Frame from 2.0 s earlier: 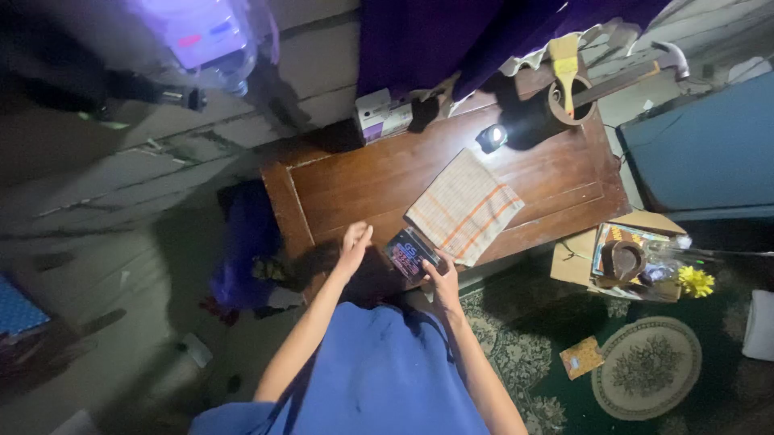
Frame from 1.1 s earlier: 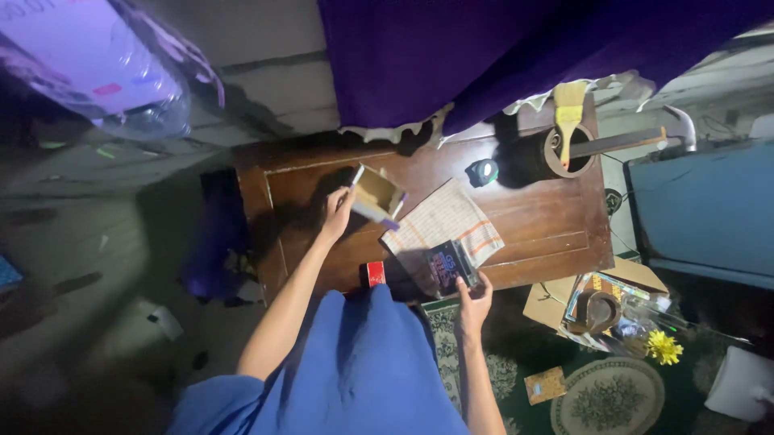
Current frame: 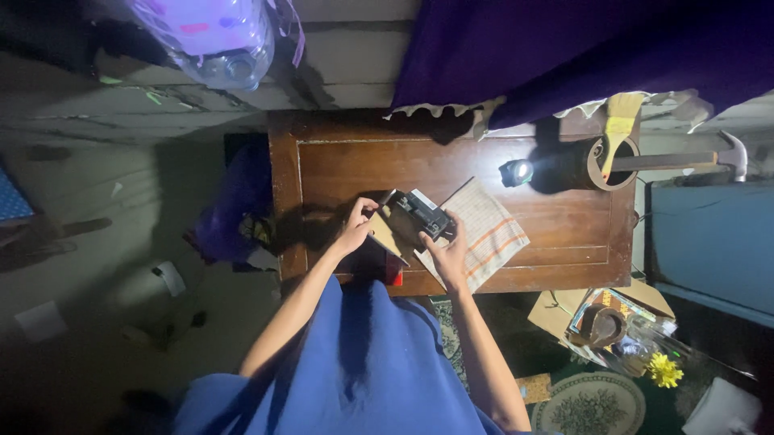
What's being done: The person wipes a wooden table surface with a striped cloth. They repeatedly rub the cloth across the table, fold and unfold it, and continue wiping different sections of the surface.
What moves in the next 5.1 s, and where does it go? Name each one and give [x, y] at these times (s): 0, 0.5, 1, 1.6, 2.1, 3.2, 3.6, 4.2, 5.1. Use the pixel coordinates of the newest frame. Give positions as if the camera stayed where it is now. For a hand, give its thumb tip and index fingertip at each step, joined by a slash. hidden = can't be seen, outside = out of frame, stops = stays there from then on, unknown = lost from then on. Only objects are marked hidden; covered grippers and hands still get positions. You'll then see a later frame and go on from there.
black battery: [418, 217] [464, 231] [471, 248] [454, 247] [437, 226] [403, 220] [399, 219] [400, 229] [402, 226]
white and purple cardboard box: [392, 230] [388, 218] [382, 206] [389, 224] [385, 221] [393, 241] [392, 242] stops
left hand: [374, 221]/[375, 208] [363, 219]/[365, 202] [357, 219]/[362, 201] [360, 215]/[368, 213] [357, 230]/[366, 226] [372, 235]/[373, 217] [376, 232]/[372, 207] [383, 240]/[392, 205] [387, 238]/[396, 204]
right hand: [421, 235]/[444, 211] [478, 247]/[483, 233] [483, 262]/[488, 251] [462, 259]/[478, 243] [440, 244]/[463, 220] [412, 243]/[423, 209] [408, 243]/[420, 208] [409, 252]/[423, 220] [410, 249]/[425, 219]

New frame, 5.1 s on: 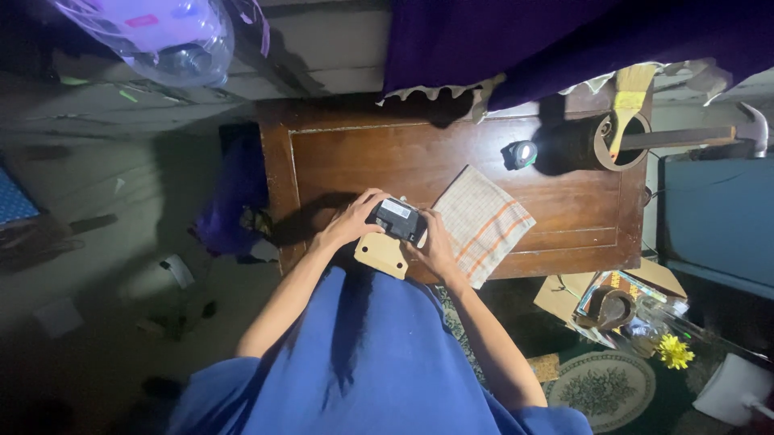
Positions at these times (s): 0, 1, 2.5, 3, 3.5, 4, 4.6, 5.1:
white and purple cardboard box: [387, 243] [391, 241] [400, 224] [398, 225] [399, 224] [400, 223] [388, 184] [374, 128]
left hand: [383, 233]/[390, 198] [388, 215]/[381, 193] [373, 199]/[381, 198] [382, 204]/[380, 199] [385, 199]/[382, 198] [387, 196]/[381, 195] [370, 171]/[365, 160] [360, 154]/[342, 131]
right hand: [407, 243]/[421, 212] [406, 241]/[420, 211] [417, 238]/[425, 224] [412, 234]/[420, 220] [412, 230]/[420, 218] [419, 222]/[426, 214] [410, 176]/[402, 177] [419, 180]/[418, 175]

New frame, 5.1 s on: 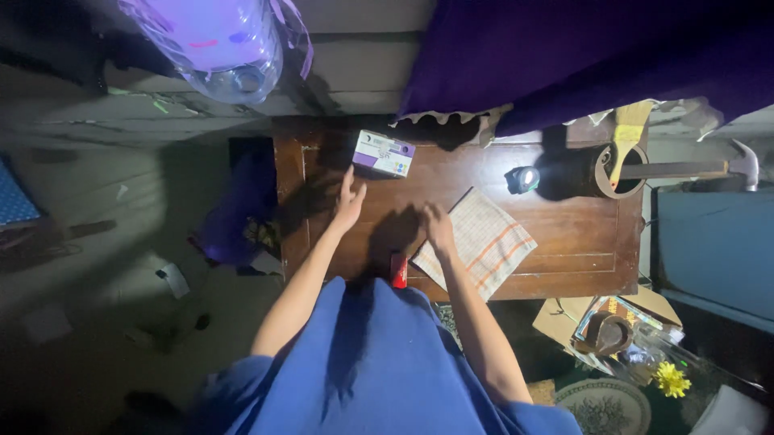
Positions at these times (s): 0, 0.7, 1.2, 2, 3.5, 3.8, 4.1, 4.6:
striped cloth: [479, 243] [479, 243] [457, 249] [415, 256] [408, 254] [492, 251] [576, 257] [514, 263]
small red box: [399, 269] [367, 252] [352, 189] [345, 174] stops
left hand: [367, 179]/[350, 157] [376, 271]/[351, 237] [354, 214]/[350, 179] [405, 283]/[414, 243] [414, 289]/[399, 257] [495, 278]/[497, 243] [577, 272]/[595, 244] [522, 287]/[527, 256]
right hand: [424, 206]/[423, 201] [419, 255]/[418, 246] [429, 274]/[461, 257] [419, 286]/[440, 266] [439, 285]/[449, 258] [518, 280]/[539, 261] [599, 281]/[625, 271] [542, 297]/[567, 286]

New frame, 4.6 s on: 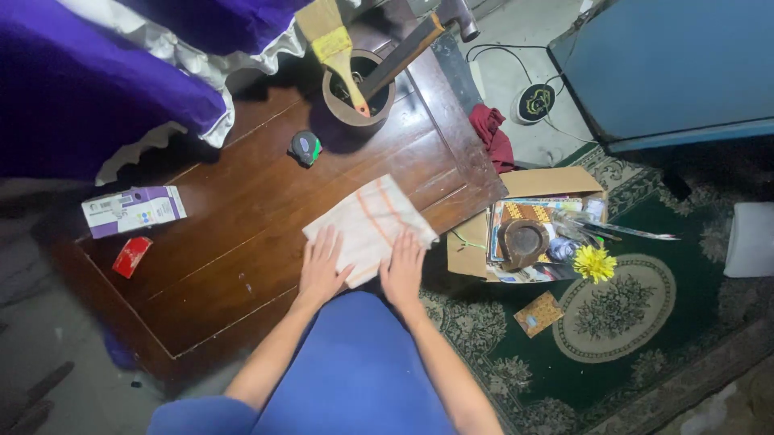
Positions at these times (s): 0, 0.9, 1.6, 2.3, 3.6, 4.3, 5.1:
striped cloth: [366, 230] [408, 201] [432, 164] [317, 197] [248, 261] [152, 374] [190, 271]
black and green tape measure: [305, 147] [305, 147] [305, 147] [306, 145] [267, 123] stops
left hand: [354, 265]/[340, 232] [389, 236]/[377, 195] [413, 189]/[409, 147] [313, 218]/[287, 186] [254, 285]/[220, 264] [169, 391]/[126, 396] [197, 296]/[159, 274]
right hand: [385, 260]/[403, 233] [416, 220]/[435, 190] [439, 172]/[456, 141] [327, 194]/[330, 159] [263, 266]/[260, 235] [177, 371]/[136, 354] [208, 276]/[200, 245]

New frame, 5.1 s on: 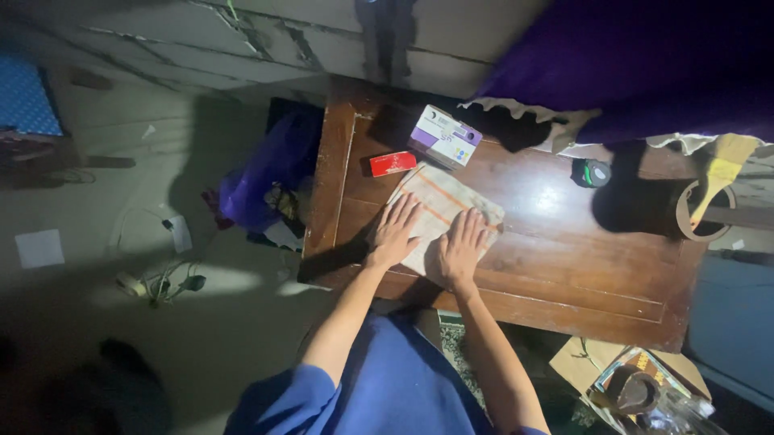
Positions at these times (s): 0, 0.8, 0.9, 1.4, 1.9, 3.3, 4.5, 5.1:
striped cloth: [438, 221] [408, 193] [407, 194] [395, 273] [475, 246] [470, 292] [544, 284] [653, 328]
small red box: [392, 163] [403, 153] stops
left hand: [419, 241]/[419, 204] [394, 208]/[384, 168] [394, 213]/[384, 173] [381, 297]/[372, 263] [451, 261]/[458, 226] [441, 304]/[444, 275] [519, 299]/[527, 268] [628, 328]/[648, 305]
right hand: [443, 236]/[465, 212] [416, 185]/[440, 159] [415, 190]/[439, 163] [403, 280]/[426, 256] [482, 253]/[515, 240] [461, 309]/[487, 292] [542, 304]/[572, 286] [642, 342]/[675, 342]

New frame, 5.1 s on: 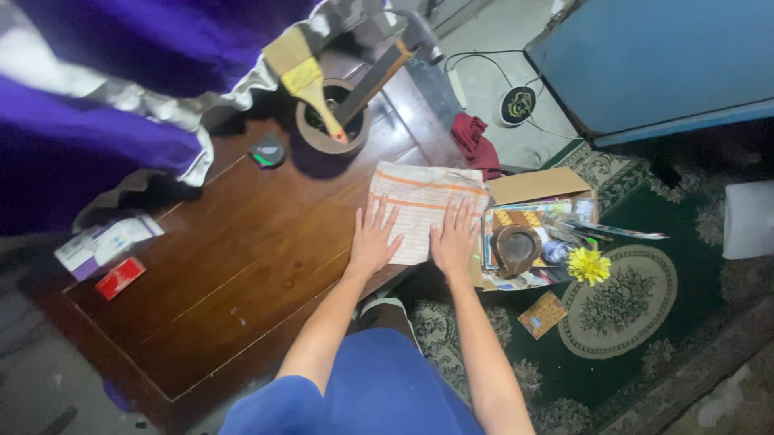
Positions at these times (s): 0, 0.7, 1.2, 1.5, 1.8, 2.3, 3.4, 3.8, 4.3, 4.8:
striped cloth: [424, 211] [426, 146] [407, 203] [346, 256] [239, 314] [272, 281] [240, 338] [253, 345] [237, 353] [238, 333]
left hand: [402, 235]/[397, 203] [405, 165]/[396, 131] [385, 228]/[375, 195] [331, 283]/[313, 255] [251, 343]/[216, 330] [268, 320]/[237, 293] [231, 358]/[208, 343] [220, 332]/[204, 320] [189, 339]/[185, 332] [192, 336]/[193, 330]
right hand: [432, 226]/[455, 201] [436, 154]/[461, 127] [414, 217]/[436, 189] [358, 266]/[372, 237] [267, 319]/[254, 287] [297, 287]/[290, 254] [269, 332]/[265, 303] [273, 322]/[263, 298] [276, 321]/[269, 308] [289, 310]/[288, 300]

